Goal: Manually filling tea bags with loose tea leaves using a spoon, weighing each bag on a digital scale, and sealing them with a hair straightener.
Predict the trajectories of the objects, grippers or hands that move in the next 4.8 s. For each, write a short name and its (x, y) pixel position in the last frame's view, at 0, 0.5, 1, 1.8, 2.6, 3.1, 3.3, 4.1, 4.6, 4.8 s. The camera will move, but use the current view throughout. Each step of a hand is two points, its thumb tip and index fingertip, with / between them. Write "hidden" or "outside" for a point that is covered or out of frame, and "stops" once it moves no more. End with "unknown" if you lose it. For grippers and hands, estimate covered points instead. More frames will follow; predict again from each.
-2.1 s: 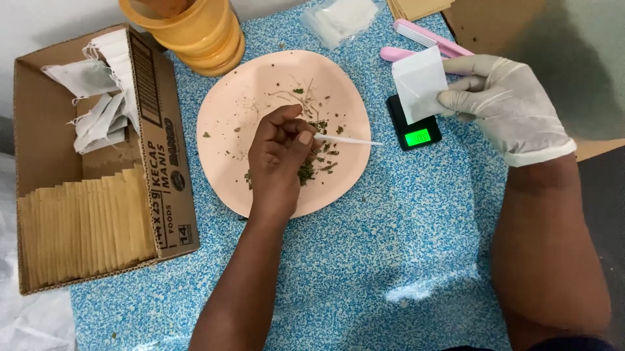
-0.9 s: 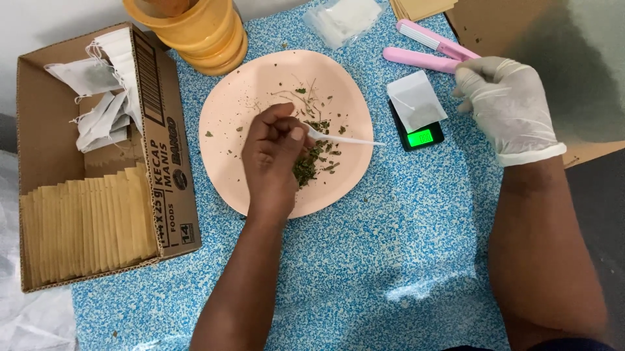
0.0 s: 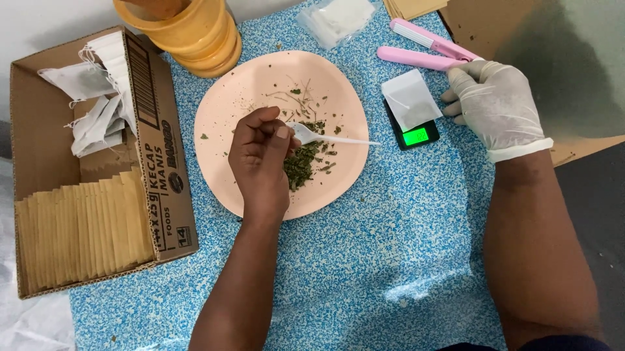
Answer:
white tea bag with leaves: (411, 99) (411, 99) (411, 99) (411, 99) (411, 99) (410, 100) (407, 96) (322, 129) (314, 123) (314, 123)
left hand: (283, 130)/(275, 113) (285, 131)/(277, 114) (286, 131)/(278, 113) (286, 131)/(278, 113) (286, 130)/(278, 114) (286, 131)/(278, 114) (286, 131)/(280, 113) (323, 143)/(314, 124) (315, 138)/(305, 120) (314, 138)/(304, 120)
right hand: (450, 70)/(445, 66) (449, 72)/(446, 65) (448, 73)/(446, 67) (446, 74)/(442, 71) (434, 86)/(434, 78) (427, 105)/(428, 82) (430, 101)/(426, 80) (392, 102)/(383, 92) (427, 106)/(404, 87) (426, 105)/(404, 87)

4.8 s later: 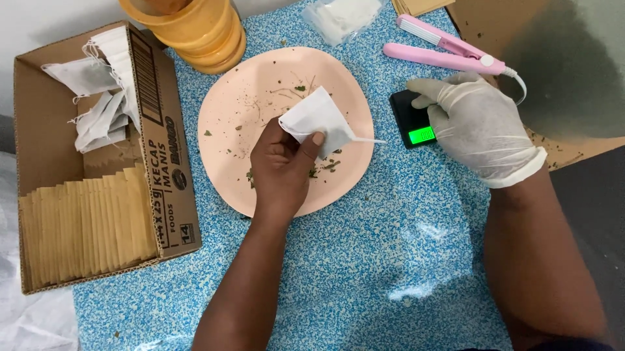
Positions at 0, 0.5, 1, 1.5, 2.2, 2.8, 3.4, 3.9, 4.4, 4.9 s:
white tea bag with leaves: (318, 121) (318, 121) (316, 120) (317, 120) (317, 121) (323, 124) (333, 129) (398, 79) (439, 54) (416, 91)
left hand: (319, 136)/(309, 118) (319, 137)/(309, 119) (317, 136)/(306, 116) (319, 135)/(307, 118) (319, 136)/(307, 119) (325, 139)/(313, 120) (336, 145)/(326, 125) (312, 134)/(304, 110) stops
right hand: (433, 103)/(410, 85) (435, 107)/(410, 86) (435, 104)/(414, 76) (446, 122)/(440, 78) (441, 125)/(437, 81) (430, 102)/(419, 90) (353, 146)/(341, 121) (414, 103)/(413, 58) (451, 80)/(454, 39) (435, 108)/(426, 72)

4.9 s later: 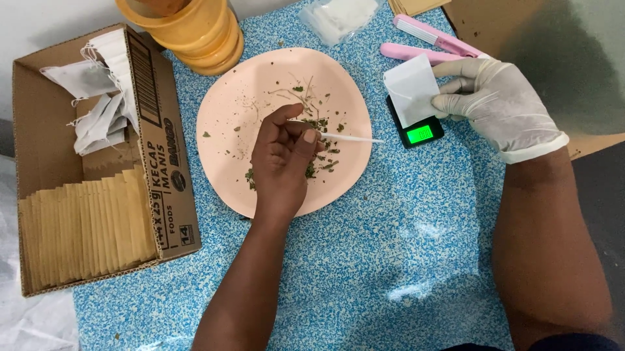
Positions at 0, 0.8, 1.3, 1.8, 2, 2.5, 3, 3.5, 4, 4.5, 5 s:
right hand: (432, 107)/(423, 71) (433, 109)/(431, 79) (457, 67)/(452, 63) (458, 61)/(454, 56) (458, 61)/(454, 57) (457, 62)/(453, 58) (456, 62)/(453, 56) (455, 63)/(453, 59) (443, 81)/(441, 70) (428, 98)/(432, 75) (440, 95)/(429, 67)

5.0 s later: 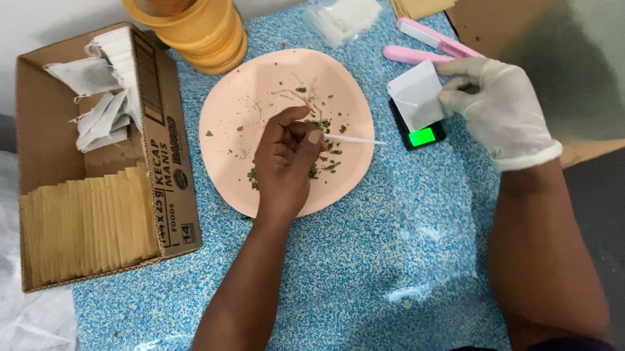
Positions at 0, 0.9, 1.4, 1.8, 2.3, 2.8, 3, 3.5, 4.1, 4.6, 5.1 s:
white tea bag with leaves: (417, 96) (264, 102) (254, 111) (253, 114) (257, 114) (263, 115) (270, 116) (299, 135) (306, 136) (307, 132) (273, 105)
white plastic spoon: (339, 137) (322, 138) (328, 134) (332, 131) (336, 133) (337, 134) (341, 129) (362, 102) (358, 108) (356, 108) (332, 133)
left hand: (315, 135)/(307, 111) (259, 113)/(253, 99) (234, 109)/(240, 108) (234, 110)/(240, 106) (238, 110)/(245, 105) (244, 111)/(251, 106) (255, 115)/(262, 112) (284, 125)/(291, 131) (291, 127)/(285, 148) (290, 126)/(288, 146) (259, 111)/(267, 102)
right hand: (444, 98)/(434, 71) (327, 134)/(334, 111) (340, 141)/(342, 135) (345, 140)/(346, 133) (354, 138)/(350, 131) (352, 140)/(349, 131) (355, 136)/(351, 125) (379, 111)/(380, 93) (372, 118)/(376, 99) (369, 116)/(373, 98) (345, 133)/(345, 127)

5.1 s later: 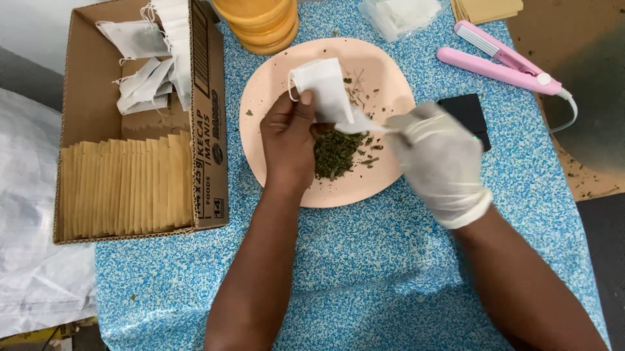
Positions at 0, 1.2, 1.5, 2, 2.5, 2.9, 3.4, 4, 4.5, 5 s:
white tea bag with leaves: (322, 91) (366, 110) (371, 109) (362, 104) (364, 112) (357, 114) (349, 109) stops
white plastic spoon: (375, 128) (388, 150) stops
left hand: (308, 95)/(316, 87) (339, 106)/(332, 94) (347, 108)/(335, 96) (376, 129)/(374, 118) (326, 106)/(315, 83) (343, 106)/(348, 114) (342, 107)/(336, 116) (341, 106)/(336, 112) (343, 109)/(337, 113) (344, 108)/(334, 123)
right hand: (390, 129)/(389, 123) (381, 111)/(386, 94) (380, 114)/(383, 95) (377, 122)/(384, 108) (380, 122)/(383, 107) (382, 112)/(385, 96) (486, 105)/(470, 79) (487, 112)/(469, 82) (487, 110)/(468, 80) (527, 69)/(530, 22)

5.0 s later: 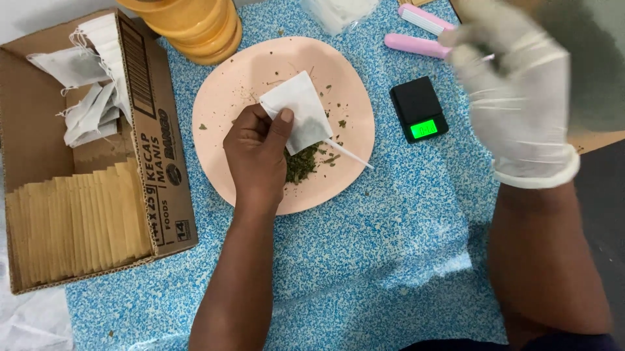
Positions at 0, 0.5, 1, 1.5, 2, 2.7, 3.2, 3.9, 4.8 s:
white tea bag with leaves: (297, 112) (305, 115) (312, 118) (332, 125) (429, 81) (418, 89) stops
left hand: (288, 112)/(280, 128) (294, 114)/(293, 120) (301, 118)/(300, 120) (319, 125)/(317, 119) (300, 121)/(292, 102) (296, 121)/(287, 100) (293, 118)/(286, 99) (288, 121)/(281, 101) (262, 108)/(254, 87)
right hand: (455, 50)/(448, 2) outside (407, 108)/(395, 85) (336, 137)/(341, 117) (441, 96)/(445, 57) (432, 101)/(441, 61) (460, 79)/(459, 56) (465, 78)/(463, 61) (463, 80)/(463, 63)

